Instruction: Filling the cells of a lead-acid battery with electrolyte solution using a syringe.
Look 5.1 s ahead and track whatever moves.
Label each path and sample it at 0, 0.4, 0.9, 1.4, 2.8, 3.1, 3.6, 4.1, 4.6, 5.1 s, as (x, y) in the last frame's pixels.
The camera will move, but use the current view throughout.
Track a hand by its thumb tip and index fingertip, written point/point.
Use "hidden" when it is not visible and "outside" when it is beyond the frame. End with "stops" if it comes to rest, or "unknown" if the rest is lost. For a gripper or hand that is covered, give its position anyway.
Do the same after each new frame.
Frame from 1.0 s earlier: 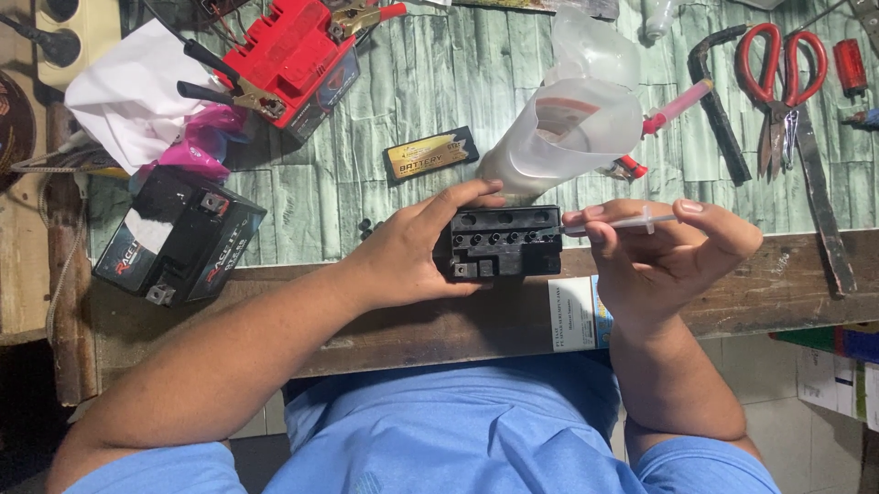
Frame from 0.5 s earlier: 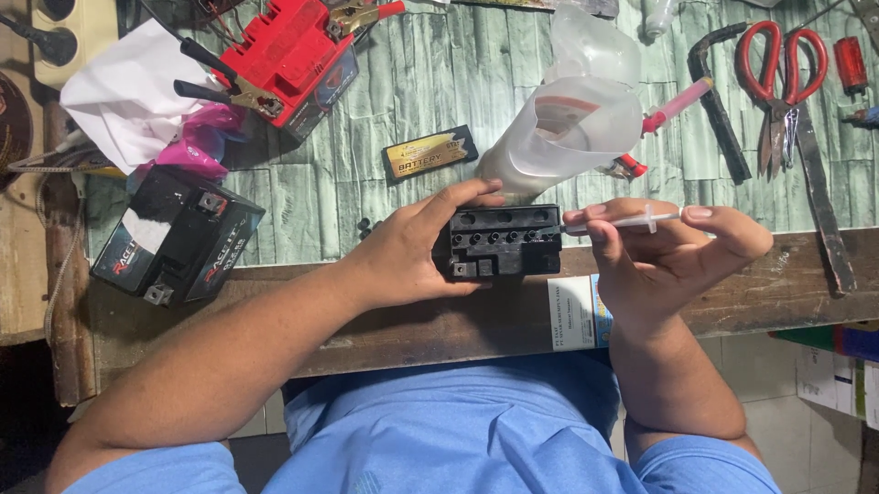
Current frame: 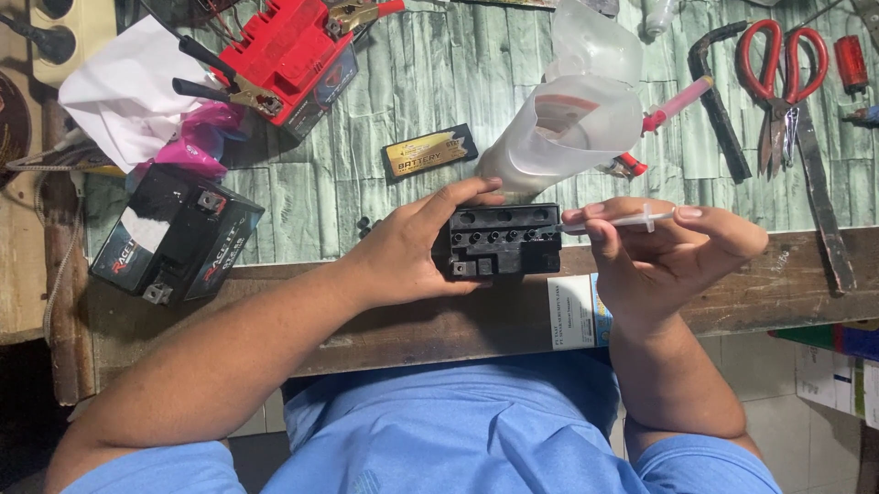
thin clear plastic syringe: (625, 221) (630, 222) (672, 215) (754, 239) (623, 60) (607, 72) (606, 75) (601, 77) (604, 74) (609, 78)
left hand: (483, 295)/(495, 182) (483, 295)/(495, 182) (483, 297)/(495, 187) (479, 318)/(487, 170) (639, 92)/(642, 2) (589, 97)/(627, 16) (593, 94)/(629, 12) (599, 95)/(633, 9) (588, 106)/(621, 20) (592, 108)/(617, 27)
right hand: (601, 220)/(681, 230) (607, 216)/(691, 228) (652, 208)/(744, 216) (717, 226)/outside (586, 74)/(619, 44) (607, 71)/(617, 49) (608, 77)/(636, 63) (589, 90)/(620, 67) (601, 68)/(643, 51) (603, 56)/(648, 33)

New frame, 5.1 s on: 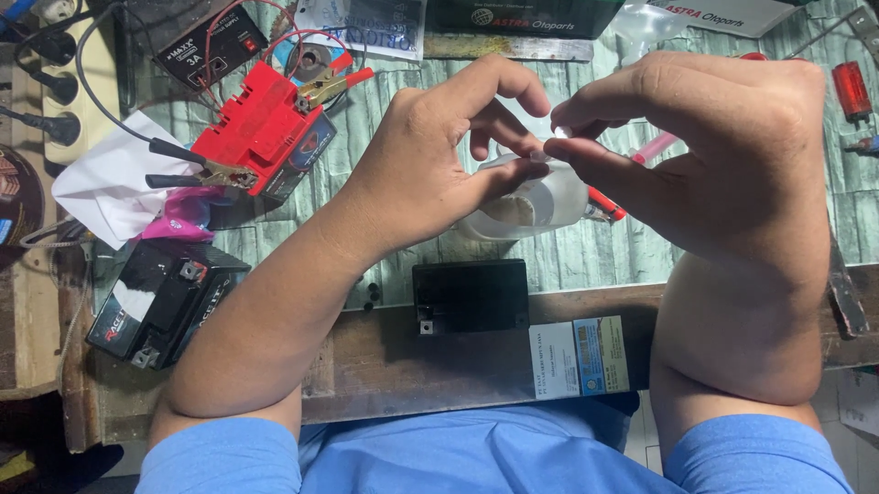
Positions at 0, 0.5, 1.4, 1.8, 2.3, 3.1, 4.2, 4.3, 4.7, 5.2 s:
thin clear plastic syringe: (540, 158) (542, 158) (543, 159) (543, 160) (540, 135) (573, 100) (671, 261) (671, 255) (629, 274) (595, 282)
left hand: (534, 179)/(538, 115) (533, 182)/(534, 123) (532, 185)/(533, 125) (538, 183)/(534, 124) (545, 140)/(526, 86) (516, 132)/(518, 42) (444, 317)/(448, 224) (440, 327)/(444, 233) (460, 350)/(462, 252) (458, 352)/(463, 260)
right hand: (530, 138)/(568, 120) (526, 143)/(575, 115) (541, 125)/(586, 110) (546, 126)/(588, 112) (543, 158)/(568, 50) (553, 123)/outside (632, 254)/(819, 256) (637, 241)/(822, 243) (615, 278)/(741, 276) (588, 265)/(588, 280)

